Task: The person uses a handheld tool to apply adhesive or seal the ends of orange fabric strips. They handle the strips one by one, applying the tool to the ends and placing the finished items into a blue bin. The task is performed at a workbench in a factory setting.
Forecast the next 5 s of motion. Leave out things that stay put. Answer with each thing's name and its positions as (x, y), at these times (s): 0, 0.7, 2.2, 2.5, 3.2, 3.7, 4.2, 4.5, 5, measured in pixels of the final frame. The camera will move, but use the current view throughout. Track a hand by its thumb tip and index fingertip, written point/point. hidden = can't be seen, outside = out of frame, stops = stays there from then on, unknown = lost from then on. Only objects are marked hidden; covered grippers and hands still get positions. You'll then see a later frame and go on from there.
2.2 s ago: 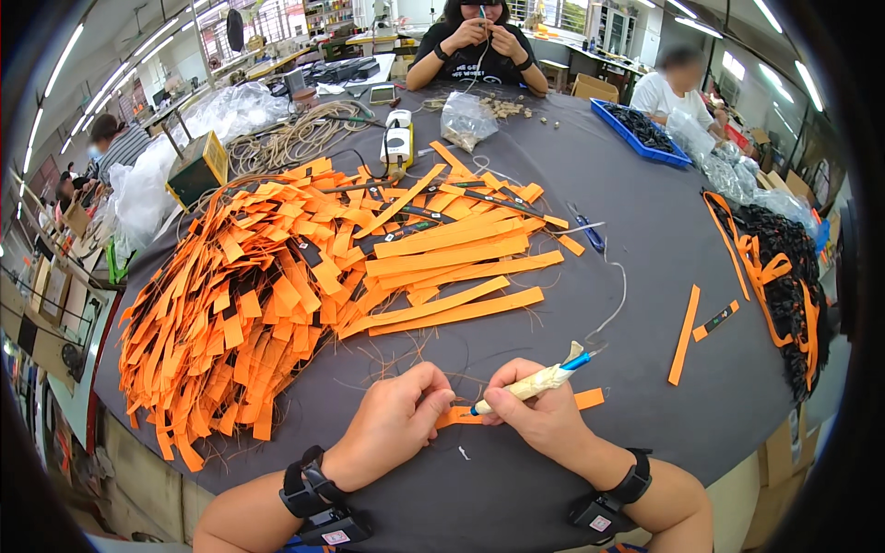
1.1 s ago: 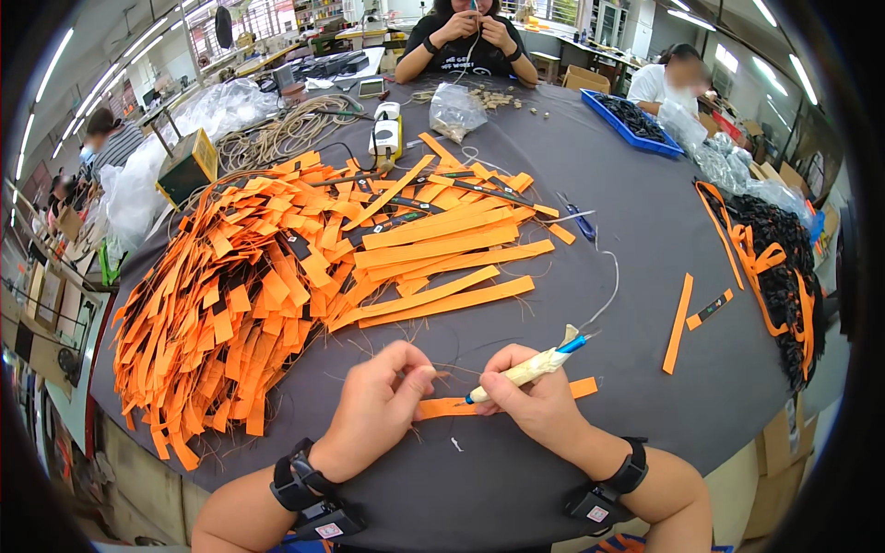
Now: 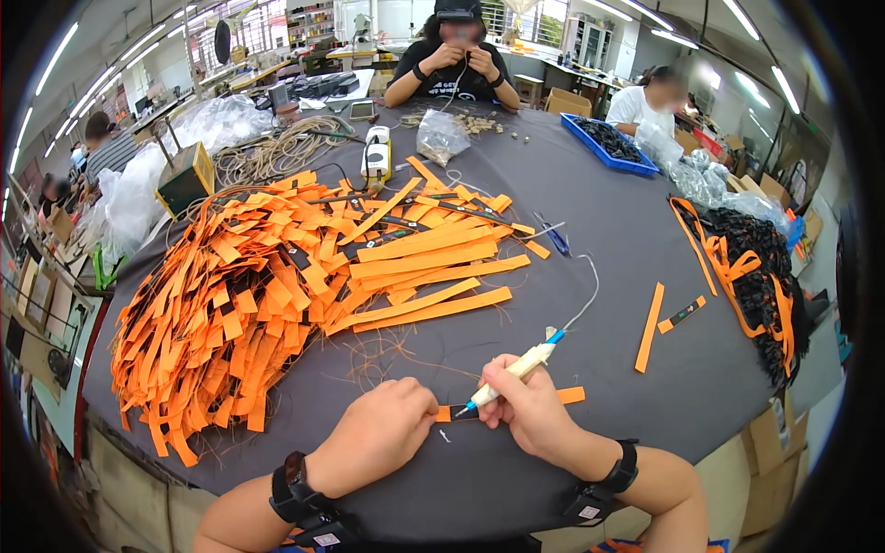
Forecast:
tape-wrapped blue heat pen: (512, 375) (515, 375) (514, 376) (515, 373) (517, 370) (513, 376) (511, 377) (510, 377) (639, 297)
left hand: (427, 422)/(434, 408) (434, 407)/(435, 403) (439, 404)/(436, 401) (426, 387)/(422, 386) (414, 385)/(412, 369) (437, 414)/(433, 409) (441, 411)/(435, 407) (436, 406)/(432, 401) (449, 425)/(453, 399)
right hand: (488, 365)/(486, 381) (476, 378)/(478, 385) (472, 384)/(476, 387) (479, 376)/(480, 384) (480, 372)/(481, 381) (470, 384)/(475, 392) unknown

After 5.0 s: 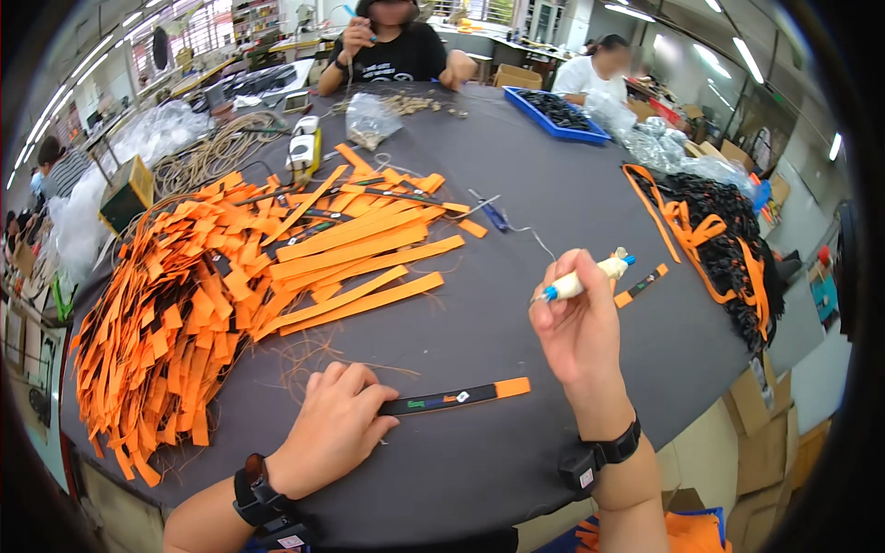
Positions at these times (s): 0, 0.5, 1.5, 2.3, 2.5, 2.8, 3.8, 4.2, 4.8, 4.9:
tape-wrapped blue heat pen: (586, 278) (544, 384) (633, 320) (651, 310) (612, 328) (597, 340) (614, 307) (591, 277) (487, 334) (456, 342)
orange strip with black label: (438, 401) (546, 367) (603, 260) (617, 305) (587, 305) (590, 294) (606, 297) (599, 302) (588, 308) (588, 308)
orange strip with black label: (608, 305) (608, 305) (632, 292) (639, 337) (616, 331) (619, 347) (618, 312) (610, 317) (598, 324) (598, 324)
orange strip with black label: (642, 285) (642, 285) (642, 285) (605, 310) (592, 318) (595, 325) (622, 321) (612, 331) stops
left hand: (392, 424)/(393, 397) (475, 435)/(469, 421) (583, 287)/(593, 269) (592, 340)/(592, 335) (558, 337)/(557, 338) (568, 316)/(564, 315) (564, 393)/(573, 357) (306, 319)/(305, 305) (376, 420)/(375, 391) (372, 434)/(373, 392)
right hand: (584, 255)/(563, 278) (509, 407)/(498, 424) (625, 322)/(593, 356) (642, 314)/(617, 341) (598, 332)/(574, 360) (573, 357)/(551, 383) (602, 296)/(582, 323) (587, 255)/(581, 274) (460, 326)/(459, 346) (428, 335)/(430, 355)

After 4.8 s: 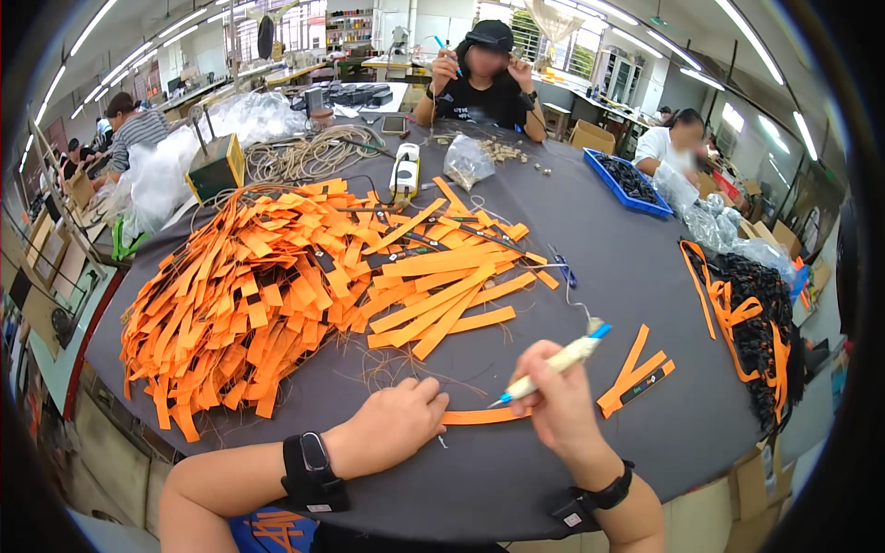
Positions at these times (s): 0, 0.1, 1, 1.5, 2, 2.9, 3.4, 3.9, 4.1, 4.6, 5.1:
tape-wrapped blue heat pen: (555, 365) (529, 368) (501, 386) (496, 390) (492, 393) (492, 391) (492, 389) (495, 395) (491, 394) stops
left hand: (434, 427)/(440, 401) (429, 438)/(439, 401) (416, 424)/(417, 420) (420, 426)/(420, 420) (423, 425)/(423, 418) (414, 412)/(415, 405) (416, 429)/(409, 423) (417, 422)/(411, 417) (418, 420)/(410, 417) (420, 417)/(414, 413) (419, 413)/(414, 409)
right hand: (536, 355)/(529, 371) (507, 358)/(504, 376) (466, 389)/(468, 400) (460, 398)/(460, 404) (455, 402)/(457, 408) (458, 397)/(460, 401) (458, 396)/(458, 402) (457, 401)/(458, 405) (455, 398)/(456, 403) (458, 395)/(460, 400) (458, 390)/(460, 398)

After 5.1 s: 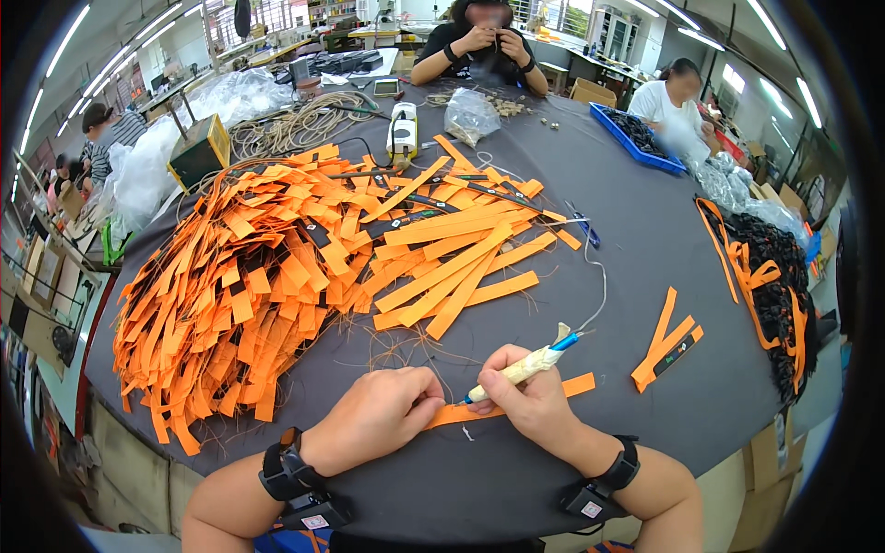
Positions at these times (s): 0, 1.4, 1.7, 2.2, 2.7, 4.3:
tape-wrapped blue heat pen: (521, 369) (542, 350) (549, 354) (538, 361) (540, 365) (526, 375)
orange strip with black label: (503, 404) (504, 404) (507, 401) (506, 426) (513, 426) (513, 427)
left hand: (438, 403)/(432, 398) (448, 426)/(435, 404) (445, 412)/(432, 405) (423, 400)/(417, 395) (442, 421)/(454, 403) (446, 412)/(442, 406)
right hand: (481, 374)/(483, 382) (519, 343)/(512, 361) (523, 349)/(515, 364) (513, 357)/(506, 374) (506, 362)/(504, 379) (484, 377)/(485, 387)

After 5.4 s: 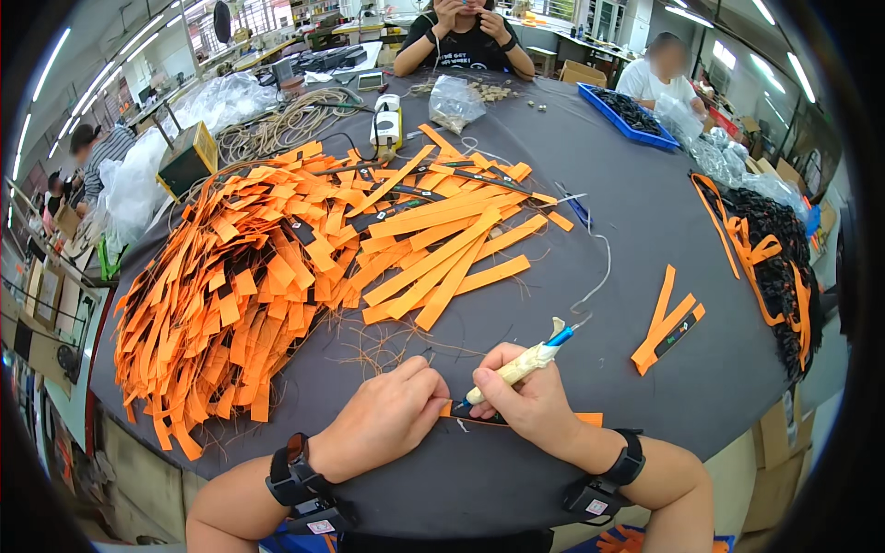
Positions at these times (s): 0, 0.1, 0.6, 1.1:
left hand: (443, 404)/(436, 399) (443, 404)/(436, 399) (440, 400)/(436, 394) (429, 415)/(430, 395)

